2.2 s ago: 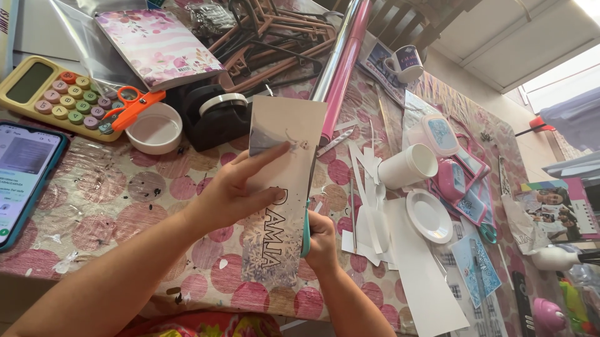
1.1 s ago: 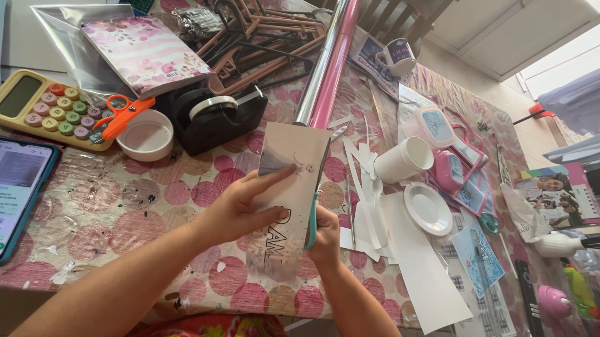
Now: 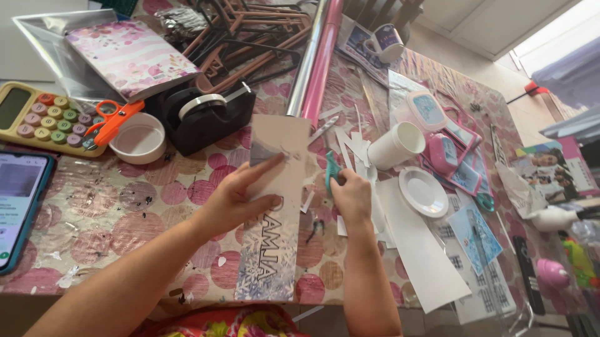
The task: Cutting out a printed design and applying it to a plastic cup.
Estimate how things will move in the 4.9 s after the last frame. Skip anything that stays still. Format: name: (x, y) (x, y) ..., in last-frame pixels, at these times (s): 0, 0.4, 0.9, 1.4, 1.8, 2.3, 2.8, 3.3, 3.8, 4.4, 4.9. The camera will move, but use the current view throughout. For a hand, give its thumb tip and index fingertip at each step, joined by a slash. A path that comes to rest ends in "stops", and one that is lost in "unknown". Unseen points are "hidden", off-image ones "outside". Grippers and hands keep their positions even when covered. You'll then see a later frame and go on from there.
printed paper strip: (274, 206) (272, 217) (406, 174) (388, 143) (315, 160) (290, 186) (285, 185) (285, 191) (282, 183) (265, 170) (266, 183)
white plastic cup: (396, 145) (396, 145) (396, 145) (323, 161) (266, 173) (282, 154) (278, 155) (279, 158) (277, 153) (268, 148) (271, 160)
left hand: (278, 207)/(280, 162) (280, 196)/(282, 160) (283, 196)/(284, 160) (294, 215)/(291, 167) (280, 209)/(263, 151) (253, 178)/(248, 147) (261, 191)/(243, 149) (253, 184)/(245, 152) (246, 179)/(244, 151) (236, 175)/(239, 147) (259, 198)/(257, 142)
right hand: (329, 180)/(335, 179) (290, 224)/(281, 222) (403, 163)/(409, 160) (396, 160)/(417, 166) (325, 174)/(331, 181) (310, 206)/(318, 201) (303, 195)/(312, 198) (301, 193)/(313, 193) (295, 181)/(312, 183) (272, 190)/(295, 174) (283, 201)/(297, 171)

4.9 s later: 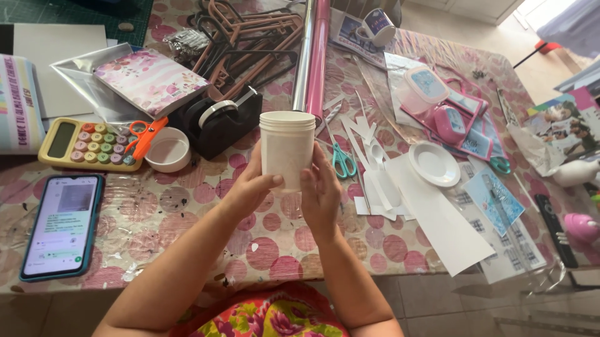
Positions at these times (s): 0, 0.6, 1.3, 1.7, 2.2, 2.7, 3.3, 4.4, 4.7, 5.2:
left hand: (282, 176)/(272, 128) (267, 160)/(275, 128) (265, 148)/(271, 127) (278, 172)/(265, 122) (289, 178)/(264, 123) (289, 177)/(265, 123) (294, 179)/(274, 129) (289, 179)/(277, 134) stops
right hand: (303, 172)/(311, 146) (296, 178)/(312, 145) (281, 180)/(303, 148) (290, 181)/(308, 149) (294, 181)/(314, 147) (296, 179)/(313, 144) stops

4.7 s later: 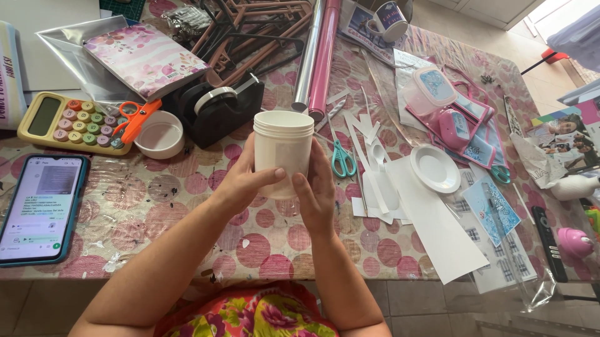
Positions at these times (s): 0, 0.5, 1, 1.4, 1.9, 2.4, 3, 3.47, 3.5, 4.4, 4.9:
printed paper strip: (286, 160) (287, 159) (292, 171) (262, 138) (274, 131) (279, 146) (308, 162) stops
white plastic cup: (282, 152) (283, 152) (293, 160) (302, 165) (321, 157) (314, 156) stops
left hand: (284, 174)/(275, 127) (286, 177)/(276, 129) (290, 190)/(282, 139) (307, 201)/(284, 125) (296, 160)/(272, 166) (289, 155)/(297, 157) (295, 179)/(305, 166) (296, 182)/(308, 173) (296, 182)/(308, 173) (308, 193)/(313, 186) (305, 194)/(309, 184)
right hand: (298, 176)/(314, 141) (296, 179)/(314, 141) (290, 189)/(304, 148) (292, 191)/(310, 142) (329, 170)/(325, 142) (325, 171)/(320, 142) stops

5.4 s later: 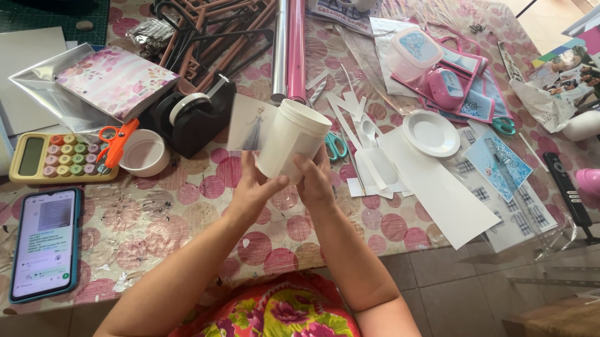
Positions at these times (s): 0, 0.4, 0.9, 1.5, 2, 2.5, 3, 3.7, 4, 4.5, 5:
printed paper strip: (258, 126) (278, 145) (268, 129) (277, 158) (278, 160) (274, 160) (245, 154) (208, 135) (227, 128) (233, 123) (237, 129)
white plastic cup: (292, 140) (283, 138) (273, 152) (279, 154) (279, 155) (276, 156) (246, 148) (212, 134) (232, 124) (236, 120) (239, 123)
left hand: (291, 180)/(255, 136) (285, 169)/(257, 133) (271, 166)/(250, 121) (278, 182)/(253, 126) (281, 182)/(257, 129) (271, 173)/(250, 132) (231, 149)/(219, 113) (209, 114)/(181, 81) (228, 101)/(195, 77) (226, 97)/(191, 87) (243, 131)/(177, 71)
right hand: (294, 154)/(302, 129) (286, 156)/(313, 125) (279, 154)/(285, 138) (285, 156)/(292, 142) (285, 158)/(293, 144) (280, 163)/(289, 148) (288, 91)/(288, 117) (207, 77)/(211, 75) (218, 67)/(219, 70) (241, 79)/(238, 76) (300, 71)/(299, 55)

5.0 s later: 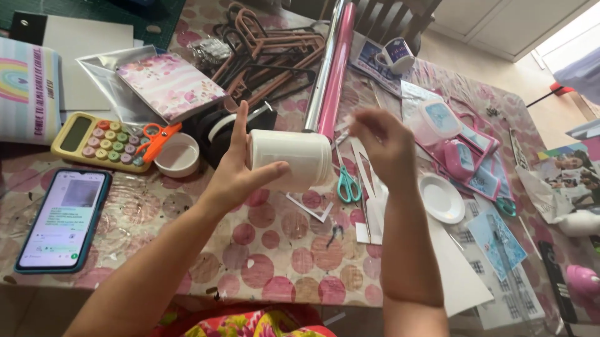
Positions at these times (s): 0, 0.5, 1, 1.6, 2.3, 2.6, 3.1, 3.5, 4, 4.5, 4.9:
printed paper strip: (288, 165) (291, 181) (293, 185) (293, 185) (299, 205) (297, 204) (292, 198) (302, 225) (295, 246) (311, 183) (306, 172)
white plastic cup: (291, 160) (291, 171) (290, 175) (296, 179) (295, 179) (292, 175) (290, 166) (298, 181) (309, 190) (314, 179) (308, 171)
left hand: (295, 169)/(248, 103) (296, 193)/(257, 146) (299, 203)/(256, 162) (302, 211)/(260, 174) (303, 208)/(261, 170) (295, 198)/(257, 157) (277, 170)/(256, 143) (286, 180)/(267, 157) (298, 220)/(277, 157) (301, 206)/(284, 145) (300, 200)/(287, 141)
right hand: (351, 127)/(354, 115) (330, 186)/(328, 186) (324, 184)/(322, 185) (327, 186)/(325, 189) (326, 183)/(329, 191) (320, 188)/(328, 189) (311, 214)/(329, 194) (313, 207)/(325, 182) (318, 201)/(323, 188) (311, 201)/(323, 182) (313, 181)/(318, 167)

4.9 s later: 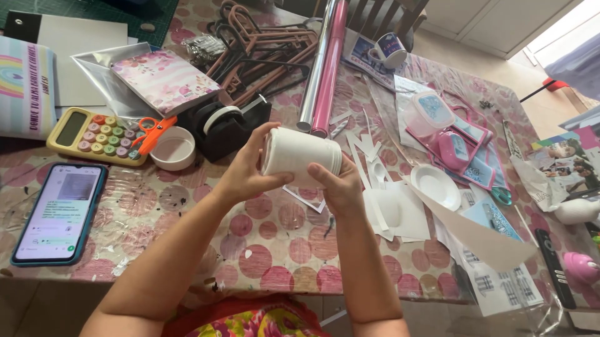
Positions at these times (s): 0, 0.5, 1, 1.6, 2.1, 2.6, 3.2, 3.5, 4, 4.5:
printed paper strip: (299, 156) (297, 160) (296, 164) (297, 165) (295, 170) (296, 169) (288, 167) (288, 166) (284, 159) (284, 162)
white plastic cup: (301, 155) (299, 158) (299, 159) (300, 162) (298, 160) (300, 162) (290, 155) (290, 156) (281, 143) (283, 146)
left hand: (293, 184)/(280, 127) (286, 171)/(272, 133) (286, 170)/(272, 134) (289, 188)/(280, 133) (287, 178)/(276, 134) (286, 175)/(277, 134) (275, 161)/(266, 129) (274, 161)/(267, 129) (263, 149)/(254, 127) (264, 148)/(257, 130)
right hand: (307, 165)/(311, 152) (302, 179)/(309, 167) (300, 179)/(309, 165) (302, 179)/(311, 164) (300, 179)/(308, 166) (301, 177)/(308, 166) (314, 176)/(312, 165) (309, 180)/(312, 164) (307, 168)/(326, 151) (301, 174)/(315, 153)

